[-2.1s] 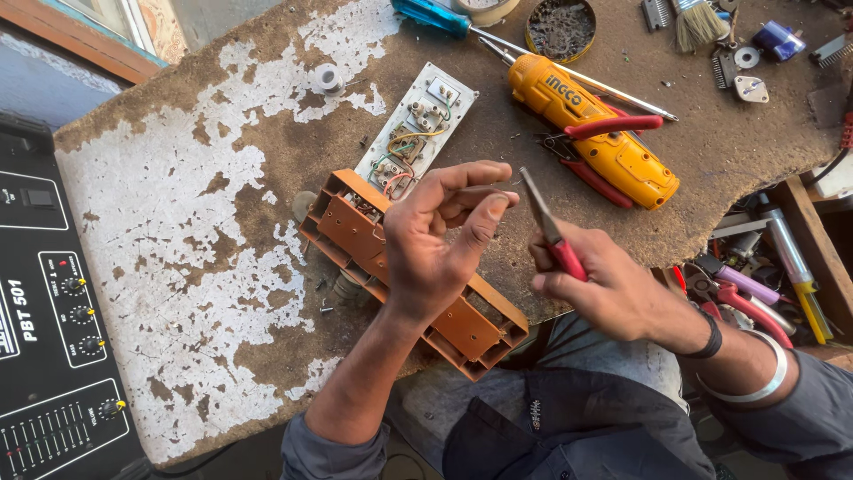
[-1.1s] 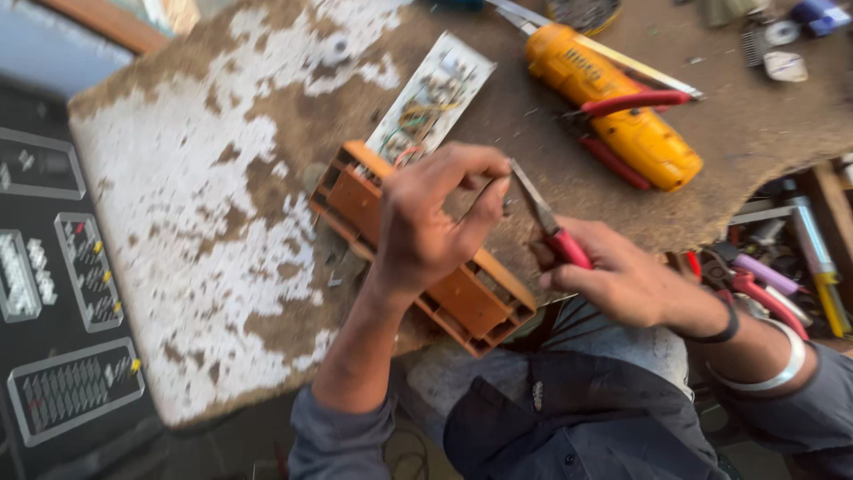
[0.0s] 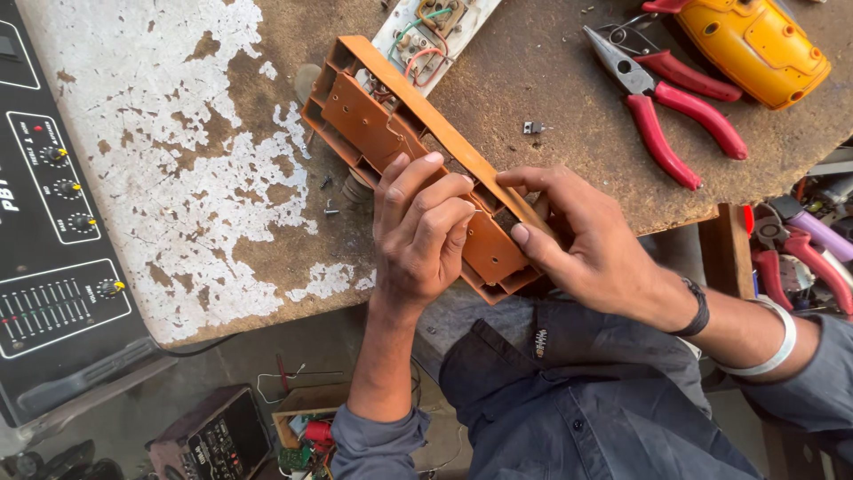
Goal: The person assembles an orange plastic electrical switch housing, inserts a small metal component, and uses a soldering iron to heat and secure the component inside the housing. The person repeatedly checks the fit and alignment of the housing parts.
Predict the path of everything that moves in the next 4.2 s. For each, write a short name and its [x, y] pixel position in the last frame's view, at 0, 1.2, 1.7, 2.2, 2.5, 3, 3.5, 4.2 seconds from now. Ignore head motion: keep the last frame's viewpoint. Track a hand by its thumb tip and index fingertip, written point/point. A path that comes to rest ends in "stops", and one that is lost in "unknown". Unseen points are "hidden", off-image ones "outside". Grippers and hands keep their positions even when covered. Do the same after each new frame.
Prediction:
orange plastic switch housing: [426, 167] [436, 159] [434, 171] [452, 183] [459, 182] [458, 183] [461, 187] [471, 150]
small thin metal wire piece: hidden hidden hidden hidden [537, 246] [536, 239] [536, 248] [549, 259]
left hand: [471, 214]/[463, 207] [473, 208]/[470, 198] [474, 210]/[471, 201] [529, 244]/[521, 232] [532, 263]/[524, 252] [526, 253]/[520, 245] [534, 259]/[519, 245] [524, 249]/[522, 242]
right hand: [520, 232]/[511, 173] [503, 244]/[506, 178] [506, 251]/[499, 190] [548, 242]/[543, 225] [552, 255]/[549, 235] [548, 251]/[549, 232] [553, 264]/[555, 242] [569, 265]/[569, 243]

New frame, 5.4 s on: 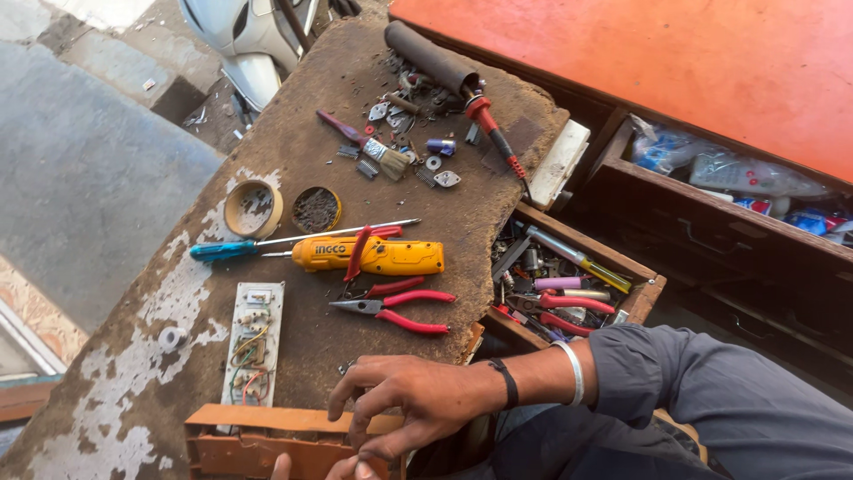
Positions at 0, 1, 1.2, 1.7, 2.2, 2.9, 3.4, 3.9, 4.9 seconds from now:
orange plastic switch housing: [293, 443] [276, 475] [271, 476] outside outside outside outside [286, 472] [282, 469]
left hand: [352, 460]/[344, 458] [288, 476]/[239, 453] [290, 473]/[243, 450] [306, 467]/[246, 451] [320, 464]/[239, 455] stops
right hand: [375, 458]/[372, 447] [346, 440]/[325, 439] [339, 458]/[315, 460] [324, 470]/[303, 465] [322, 471]/[299, 467] [342, 465]/[305, 469] [351, 466]/[309, 470] [434, 243]/[403, 242] unknown

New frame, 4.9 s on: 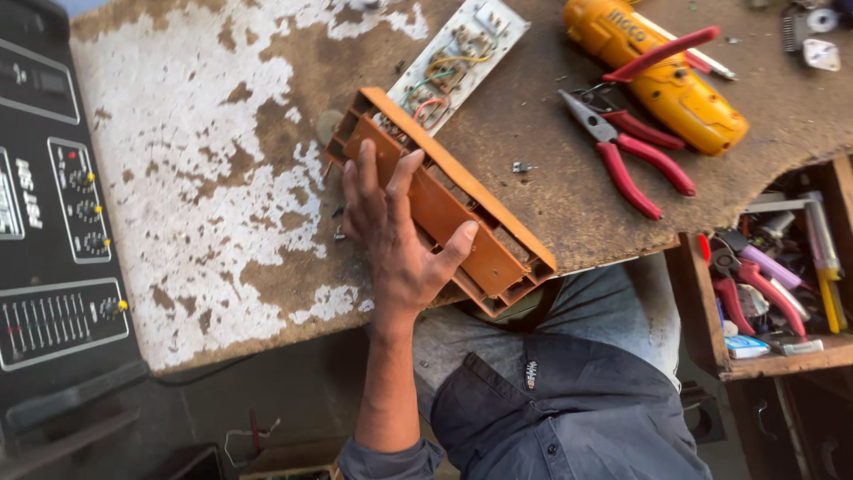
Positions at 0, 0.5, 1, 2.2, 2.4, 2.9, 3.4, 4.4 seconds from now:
red and black soldering iron: hidden [622, 261] [604, 258] [604, 238] [604, 235] [611, 249] [622, 253] [616, 257]

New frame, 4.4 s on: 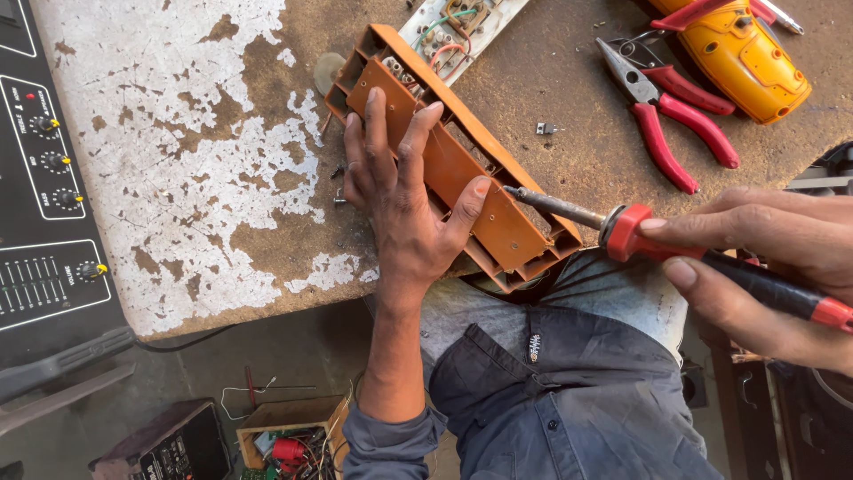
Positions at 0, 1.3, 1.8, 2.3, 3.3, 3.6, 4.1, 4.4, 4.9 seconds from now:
red and black soldering iron: [656, 241] [653, 229] [646, 233] [636, 266] [623, 270] [624, 269] [653, 235] stops
right hand: [681, 271]/[658, 229] [673, 244]/[655, 211] [667, 257]/[642, 221] [649, 293]/[622, 256] [646, 296]/[611, 257] [646, 292]/[614, 259] [674, 257]/[662, 218] [672, 246]/[655, 214] [666, 255]/[652, 222]

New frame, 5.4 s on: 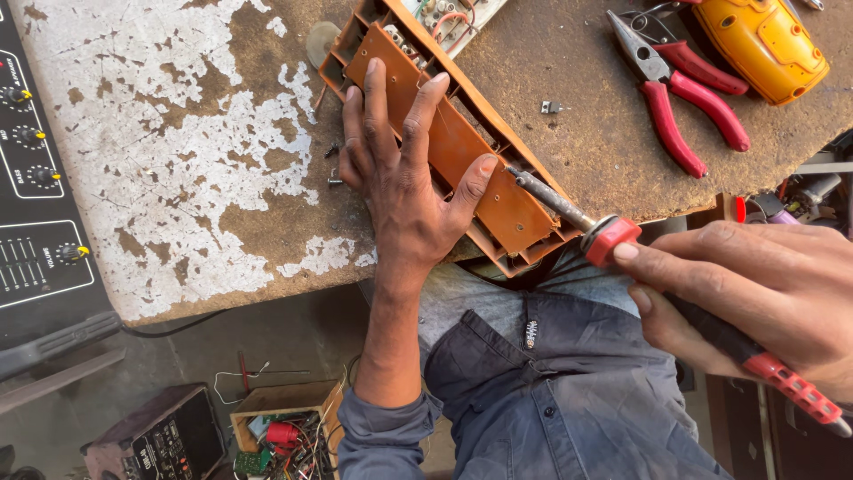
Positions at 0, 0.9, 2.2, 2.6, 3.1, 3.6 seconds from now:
red and black soldering iron: [634, 260] [627, 260] [629, 263] [645, 236] [646, 240] [683, 224]
right hand: [648, 290]/[625, 245] [633, 284]/[611, 246] [644, 288]/[618, 244] [660, 265]/[644, 221] [658, 272]/[643, 225] [697, 251]/[692, 197]

